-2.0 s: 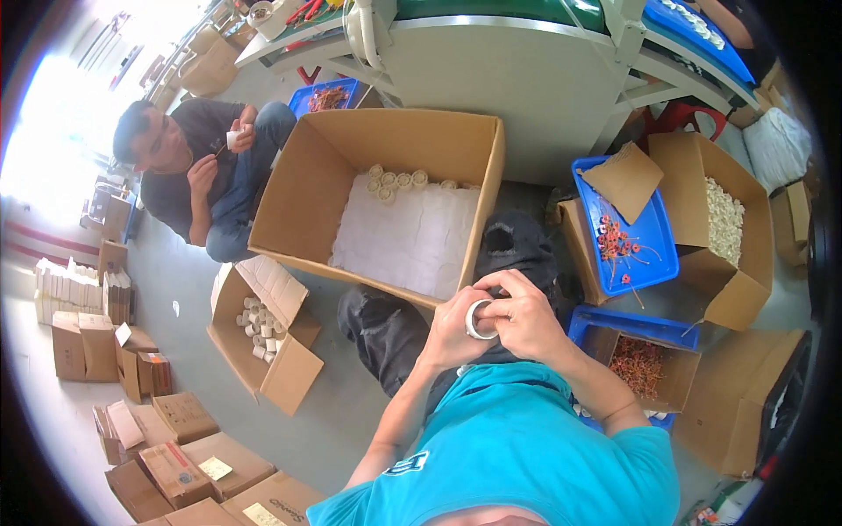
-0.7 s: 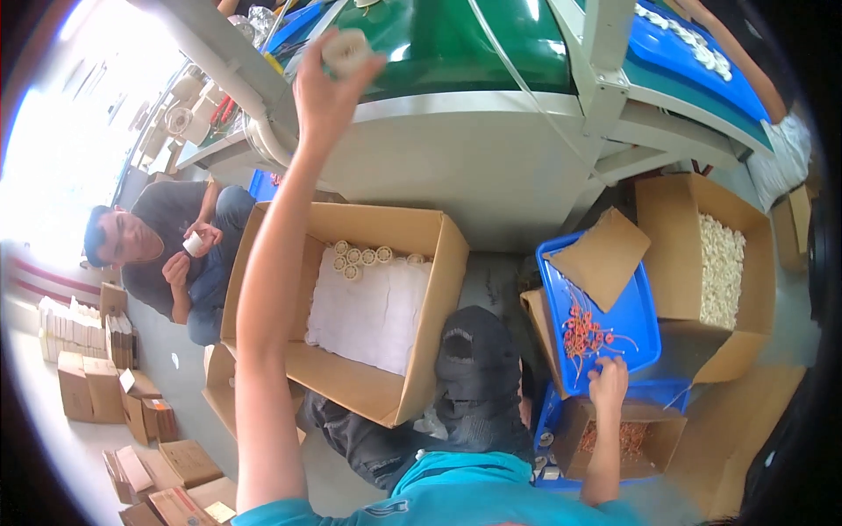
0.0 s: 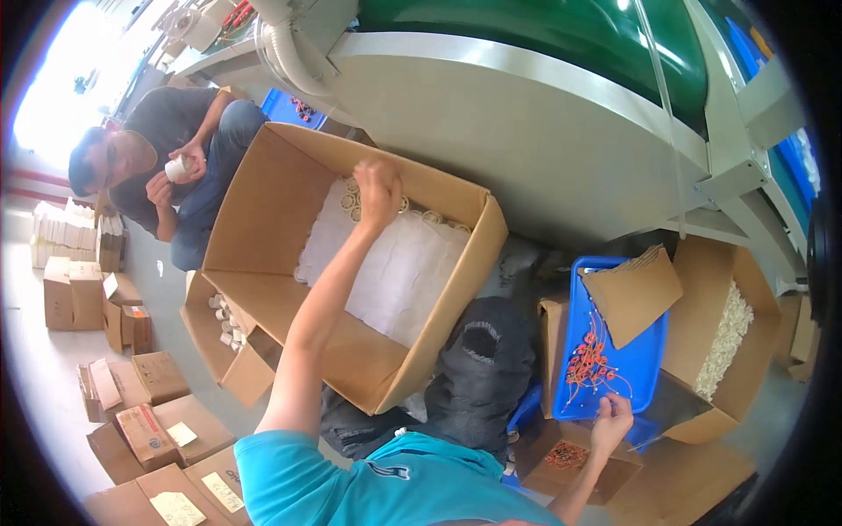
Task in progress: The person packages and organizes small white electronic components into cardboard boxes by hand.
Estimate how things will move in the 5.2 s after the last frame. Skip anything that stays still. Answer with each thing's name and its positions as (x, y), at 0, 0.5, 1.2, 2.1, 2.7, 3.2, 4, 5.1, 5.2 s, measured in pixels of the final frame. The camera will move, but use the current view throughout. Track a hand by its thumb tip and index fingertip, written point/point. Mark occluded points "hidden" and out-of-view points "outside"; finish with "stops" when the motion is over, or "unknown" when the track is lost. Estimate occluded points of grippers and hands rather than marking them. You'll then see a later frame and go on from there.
white plastic cylindrical housing: hidden hidden (399, 275) (351, 498) (368, 442) (375, 450) (381, 461) (395, 462) (395, 461)
small red component with wires: (613, 394) (585, 425) (547, 392) (428, 439) (415, 460) (398, 455) hidden hidden hidden
left hand: (396, 177)/(387, 164) (403, 216)/(393, 196) (387, 283)/(404, 254) (377, 486)/(388, 457) (399, 425)/(377, 412) (403, 431)/(384, 419) (408, 430)/(395, 424) (417, 430)/(408, 426) (418, 429)/(409, 425)
right hand: (604, 403)/(607, 397) (583, 431)/(588, 424) (545, 394)/(545, 387) (435, 441)/(433, 434) (421, 465)/(421, 458) (403, 460)/(404, 454) (386, 450)/(387, 441) (402, 444)/(399, 438) (402, 444)/(399, 437)

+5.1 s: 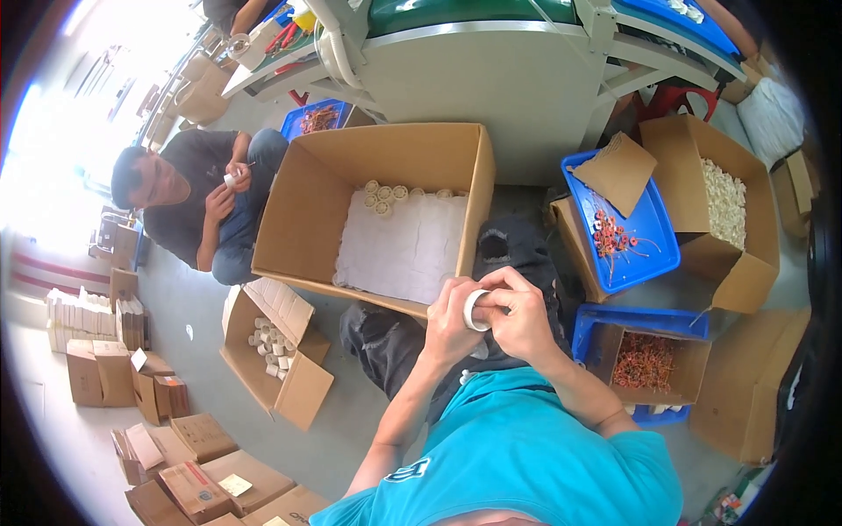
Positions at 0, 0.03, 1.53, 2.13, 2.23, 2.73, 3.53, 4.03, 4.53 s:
white plastic cylindrical housing: (478, 310) (478, 310) hidden outside stops
white plastic cylindrical housing: hidden hidden hidden hidden hidden hidden (443, 221) (453, 310) (437, 305)
small red component with wires: hidden hidden (638, 237) (651, 259) (652, 253) hidden hidden (478, 282) (496, 285)
left hand: (488, 304)/(478, 285) (488, 304)/(479, 283) (378, 22)/(334, 13) (260, 111)/(250, 114) (255, 121)/(253, 123) (416, 205)/(410, 194) (444, 235)/(443, 215) (478, 329)/(456, 295) (453, 306)/(426, 286)
right hand: (478, 311)/(474, 302) (479, 310)/(474, 300) (638, 244)/(639, 238) (657, 258)/(658, 249) (656, 257)/(657, 249) (670, 285)/(674, 272) (615, 238)/(615, 229) (490, 282)/(478, 272) (504, 289)/(501, 274)

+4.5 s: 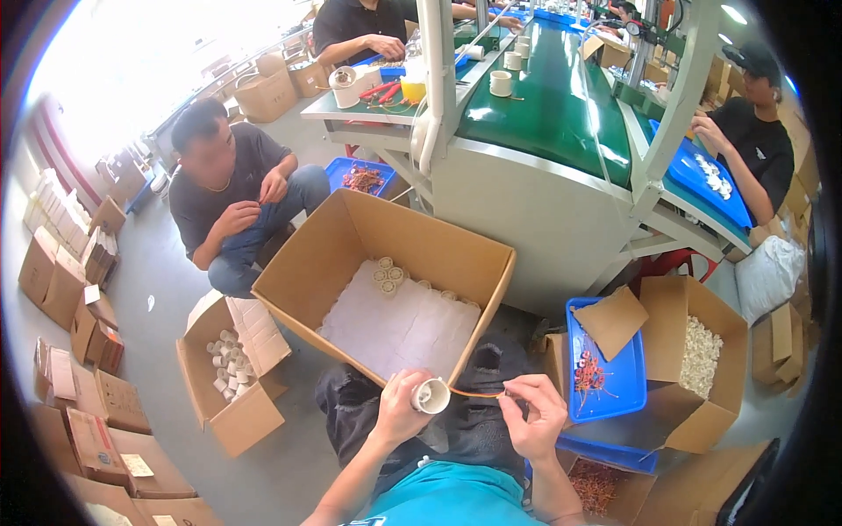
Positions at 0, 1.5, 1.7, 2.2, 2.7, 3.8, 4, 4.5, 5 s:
white plastic cylindrical housing: (430, 396) (451, 409) (452, 409) (457, 409) (481, 407) (495, 307) (483, 162) (486, 92) (490, 81)
left hand: (443, 401)/(428, 377) (456, 411)/(458, 390) (460, 412)/(458, 390) (467, 411)/(464, 390) (485, 408)/(485, 387) (505, 319)/(499, 284) (505, 182)/(485, 143) (500, 106)/(482, 81) (398, 199)/(385, 197)
right hand: (500, 399)/(503, 386) (455, 415)/(454, 402) (454, 416)/(453, 403) (459, 411)/(457, 400) (478, 409)/(477, 397) (567, 374)/(570, 363) (601, 383)/(604, 376) (592, 403)/(592, 398) (616, 404)/(620, 396)

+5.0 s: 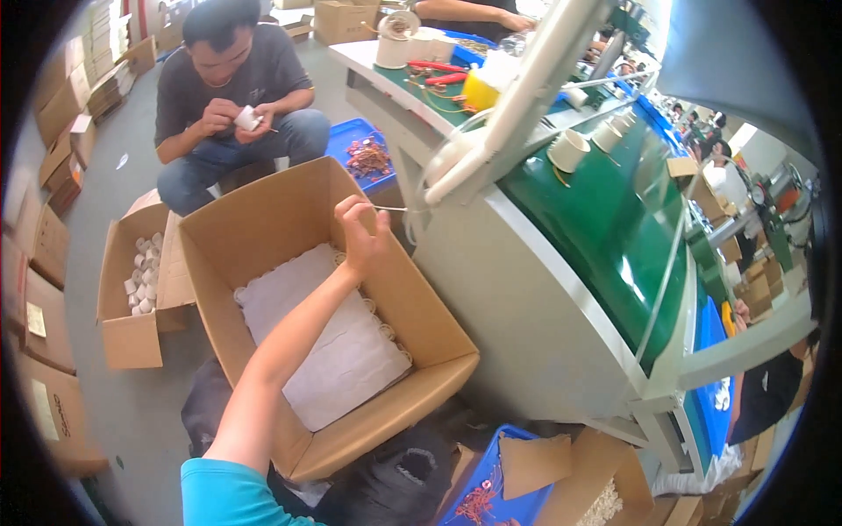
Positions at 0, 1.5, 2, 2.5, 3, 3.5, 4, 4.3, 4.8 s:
white plastic cylindrical housing: hidden (399, 477) (381, 494) (360, 512) (356, 480) outside outside (378, 523) (381, 520)
small red component with wires: hidden (509, 518) (437, 508) (402, 516) (445, 513) (449, 523) outside outside outside
left hand: (382, 218)/(367, 208) (400, 498)/(414, 476) (393, 516)/(405, 489) outside/(372, 513) (375, 504)/(377, 467) outside outside outside/(395, 518) outside/(399, 510)
right hand: outside/(499, 521) (504, 517)/(511, 513) (443, 512)/(449, 504) (406, 519)/(412, 510) (458, 514)/(468, 505) outside/(467, 520) outside outside outside

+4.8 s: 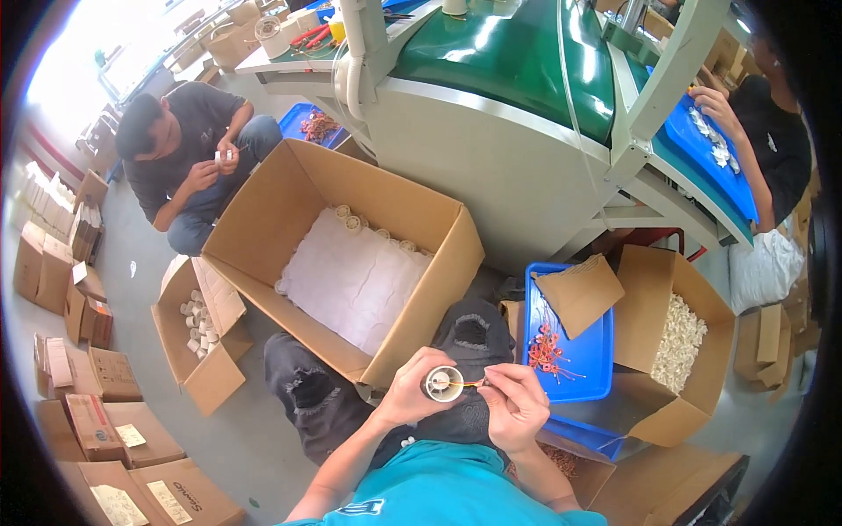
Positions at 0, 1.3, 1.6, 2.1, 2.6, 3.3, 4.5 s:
white plastic cylindrical housing: (443, 384) (457, 390) (463, 390) (469, 387) (469, 393) (466, 397) (466, 371)
left hand: (459, 396)/(452, 365) (465, 388)/(461, 365) (469, 390)/(466, 366) (470, 384)/(474, 362) (469, 386)/(473, 363) (471, 388)/(474, 366) (483, 372)/(475, 347)
right hand: (481, 387)/(487, 373) (457, 389)/(458, 375) (460, 388)/(460, 376) (467, 382)/(466, 371) (468, 385)/(466, 377) (464, 387)/(464, 378) (470, 368)/(469, 355)

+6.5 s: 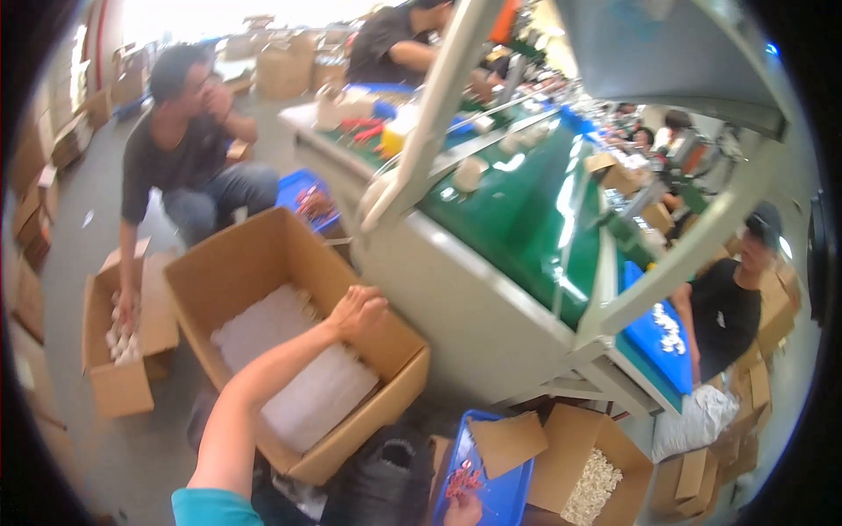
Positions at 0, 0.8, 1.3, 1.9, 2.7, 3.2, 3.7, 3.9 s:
white plastic cylindrical housing: hidden hidden hidden (343, 388) (362, 482) (363, 495) (358, 473) (361, 474)
small red component with wires: hidden hidden hidden hidden (478, 479) (405, 500) (435, 491) (423, 505)
left hand: (383, 308)/(382, 295) (309, 330)/(310, 317) (307, 334)/(301, 316) (336, 379)/(351, 378) (370, 501)/(377, 470) (369, 516)/(382, 494) (369, 490)/(373, 465) (374, 484)/(376, 458)
right hand: (450, 497)/(461, 489) (455, 515)/(461, 506) (451, 497)/(455, 491) (464, 491)/(470, 489) (476, 492)/(483, 484) (411, 507)/(409, 494) (437, 500)/(447, 491) (433, 510)/(443, 502)

